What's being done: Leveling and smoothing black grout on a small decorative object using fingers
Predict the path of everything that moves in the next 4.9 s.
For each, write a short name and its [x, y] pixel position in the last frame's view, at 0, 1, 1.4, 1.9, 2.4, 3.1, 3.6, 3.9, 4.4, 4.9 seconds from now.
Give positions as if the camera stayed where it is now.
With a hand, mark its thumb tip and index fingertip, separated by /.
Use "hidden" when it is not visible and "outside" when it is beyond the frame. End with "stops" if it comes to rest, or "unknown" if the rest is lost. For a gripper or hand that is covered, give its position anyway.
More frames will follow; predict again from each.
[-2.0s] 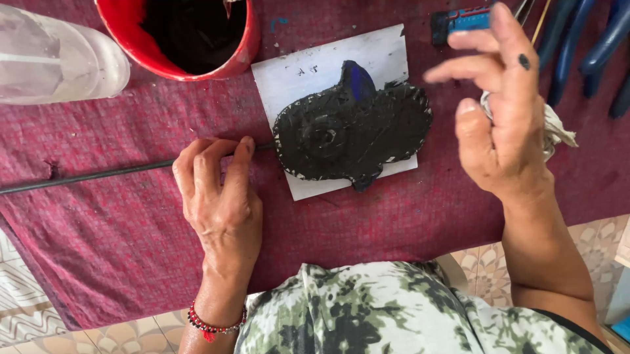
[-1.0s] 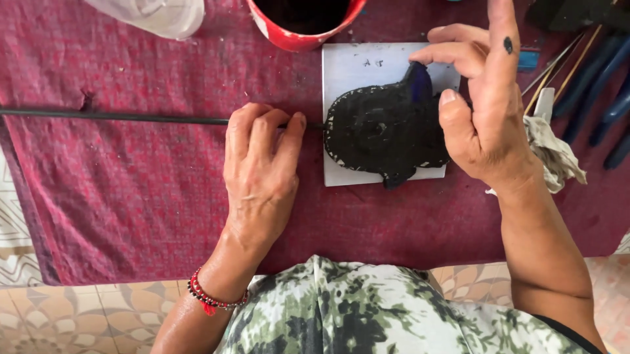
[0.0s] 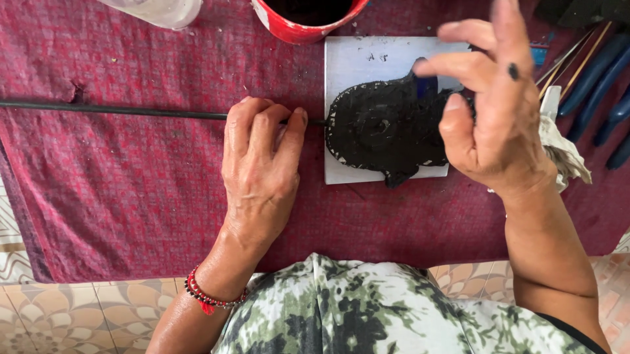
black grout-covered fish ornament on a metal rod: [396, 127] [365, 133] [358, 138] [362, 133] [359, 138] [390, 124] [380, 130] [367, 135] [369, 132] [349, 143]
left hand: [293, 118]/[295, 109] [359, 167]/[312, 112] [363, 168]/[314, 149] [361, 166]/[312, 148] [366, 171]/[312, 151] [368, 169]/[312, 149] [354, 164]/[309, 152] [350, 162]/[308, 152] [345, 159]/[311, 152] [341, 156]/[308, 152]
right hand: [453, 97]/[465, 26] [373, 126]/[388, 52] [363, 132]/[365, 66] [386, 121]/[388, 55] [374, 124]/[347, 86] [426, 154]/[492, 90] [393, 155]/[446, 101] [373, 160]/[418, 107] [382, 149]/[386, 69] [392, 139]/[342, 121]

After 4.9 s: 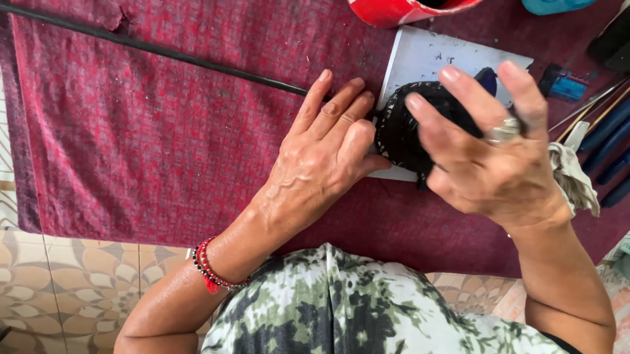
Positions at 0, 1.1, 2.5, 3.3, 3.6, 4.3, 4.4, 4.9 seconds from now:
black grout-covered fish ornament on a metal rod: [408, 136] [413, 134] [452, 129] [448, 128] [454, 131] [460, 129] stops
left hand: [394, 148]/[364, 138] [394, 149]/[363, 139] [402, 152]/[363, 142] [402, 154]/[364, 143] stops
right hand: [450, 140]/[417, 111] [439, 123]/[439, 61] [500, 126]/[569, 43] [470, 124]/[535, 34] [509, 137]/[541, 39] [498, 140]/[570, 77] [505, 155]/[548, 91] [513, 148]/[567, 86]

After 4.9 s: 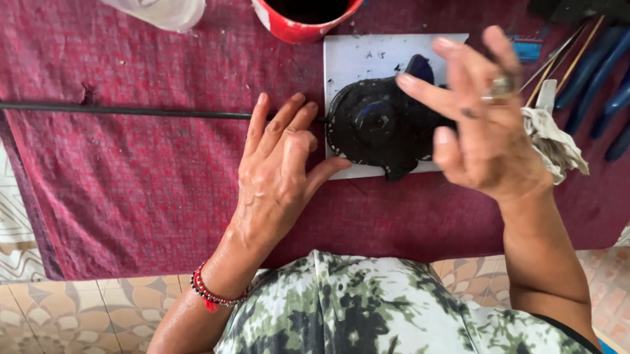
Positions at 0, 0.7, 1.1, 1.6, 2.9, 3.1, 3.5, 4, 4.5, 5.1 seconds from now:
black grout-covered fish ornament on a metal rod: [398, 123] [395, 123] [380, 126] [371, 129] [340, 113] [348, 125] [358, 127] [367, 139] [361, 134] [351, 132]
left hand: [351, 158]/[312, 152] [350, 159]/[310, 153] [348, 157]/[310, 154] [348, 157]/[308, 153] [272, 148]/[280, 130] [268, 147]/[279, 131] [270, 146]/[280, 130] [266, 144]/[283, 128] stops
right hand: [444, 129]/[458, 64] [429, 105]/[466, 19] [386, 129]/[423, 35] [378, 120]/[415, 31] [359, 146]/[314, 162] [366, 164]/[325, 188] [357, 179]/[329, 166] [382, 177]/[365, 91] [360, 185]/[351, 152] [351, 173]/[316, 146]

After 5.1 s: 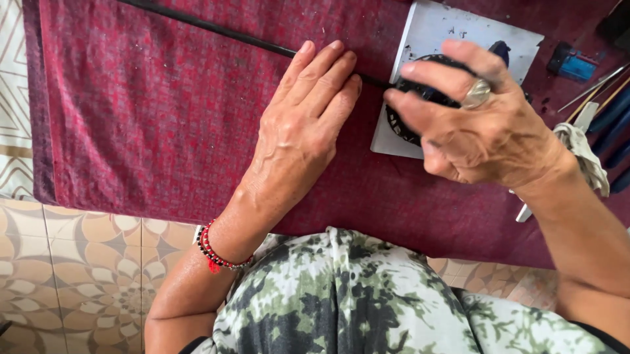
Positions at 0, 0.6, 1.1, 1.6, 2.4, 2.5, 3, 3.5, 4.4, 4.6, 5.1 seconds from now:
black grout-covered fish ornament on a metal rod: [438, 95] [476, 99] [474, 107] [466, 106] [474, 108] [469, 107] stops
left hand: [338, 92]/[357, 81] [341, 89]/[373, 60] [350, 88]/[371, 71] [348, 92]/[372, 71] [395, 77]/[398, 68] [394, 75]/[393, 72] [397, 75]/[397, 70] stops
right hand: [428, 139]/[394, 104] [564, 127]/[524, 55] [488, 148]/[474, 67] [482, 122]/[535, 58] [569, 109]/outside [562, 113]/outside [581, 127]/outside [563, 171]/outside [578, 156]/outside [531, 152]/outside [560, 141]/outside

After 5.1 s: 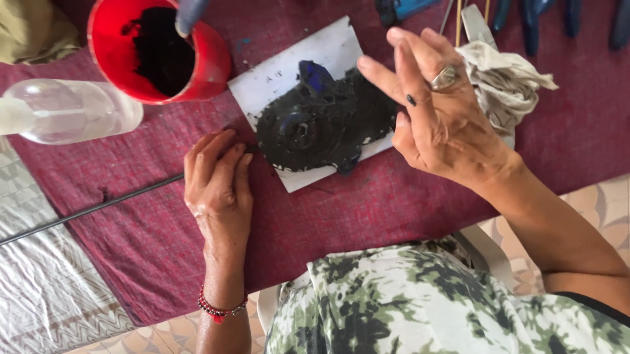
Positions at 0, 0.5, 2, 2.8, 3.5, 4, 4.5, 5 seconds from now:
black grout-covered fish ornament on a metal rod: [325, 120] [325, 119] [311, 116] stops
left hand: [242, 149]/[241, 146] [242, 148]/[242, 144] [230, 148]/[233, 144] [228, 148]/[232, 144] [227, 149]/[232, 143] [228, 148]/[232, 142] [231, 151]/[227, 136] [211, 156]/[235, 139]
right hand: [401, 104]/[399, 49] [414, 126]/[414, 76] [401, 165]/[434, 98] [407, 146]/[439, 100] [405, 150]/[440, 102] [387, 166]/[426, 109] [414, 167]/[462, 129] [413, 108]/[414, 67]

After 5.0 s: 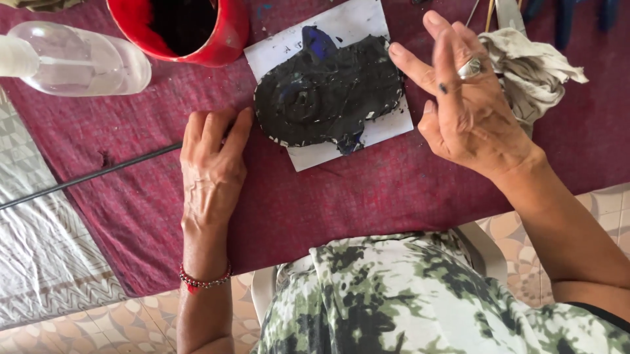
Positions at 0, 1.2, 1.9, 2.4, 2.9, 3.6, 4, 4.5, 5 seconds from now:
black grout-covered fish ornament on a metal rod: [328, 93] [336, 78] [329, 65] stops
left hand: [220, 124]/[247, 108] [235, 123]/[248, 119] [237, 119]/[244, 116] [239, 122]/[245, 116] [238, 122]/[244, 114] [241, 122]/[248, 112] [239, 121]/[244, 115] stops
right hand: [434, 91]/[447, 40] [401, 137]/[487, 58] [394, 108]/[446, 84] [398, 105]/[466, 52] [384, 119]/[427, 73] [393, 112]/[487, 40] [361, 167]/[439, 93] [363, 144]/[421, 90] [345, 165]/[423, 108]

